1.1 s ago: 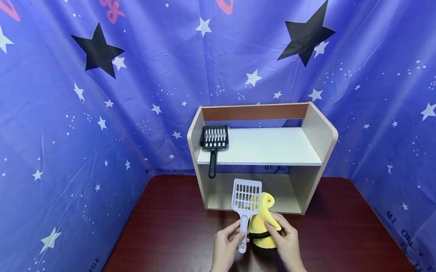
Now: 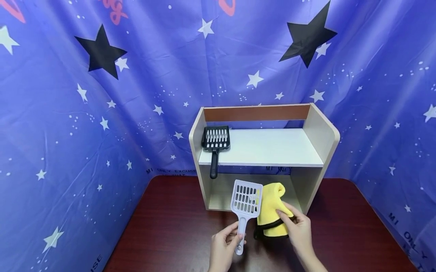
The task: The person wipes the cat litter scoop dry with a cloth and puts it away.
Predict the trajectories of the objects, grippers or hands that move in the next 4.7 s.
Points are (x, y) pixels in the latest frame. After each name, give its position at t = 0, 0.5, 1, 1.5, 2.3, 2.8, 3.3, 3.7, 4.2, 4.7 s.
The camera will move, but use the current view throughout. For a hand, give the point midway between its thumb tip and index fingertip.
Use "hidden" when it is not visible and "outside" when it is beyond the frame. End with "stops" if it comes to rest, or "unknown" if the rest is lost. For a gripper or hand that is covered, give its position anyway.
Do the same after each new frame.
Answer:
light lavender litter scoop: (245, 208) (248, 208) (252, 201) (247, 190) (248, 173) (244, 151) (244, 151) (243, 147) stops
yellow cloth with black trim: (273, 212) (271, 214) (262, 233) (274, 226) (292, 237) (295, 239) (297, 241) (303, 239) (316, 244) (319, 246)
left hand: (245, 230) (247, 232) (250, 223) (246, 210) (242, 196) (242, 168) (246, 161) stops
right hand: (282, 208) (277, 209) (267, 223) (285, 221) (303, 228) (306, 231) (309, 232) (318, 228) (338, 236) unknown

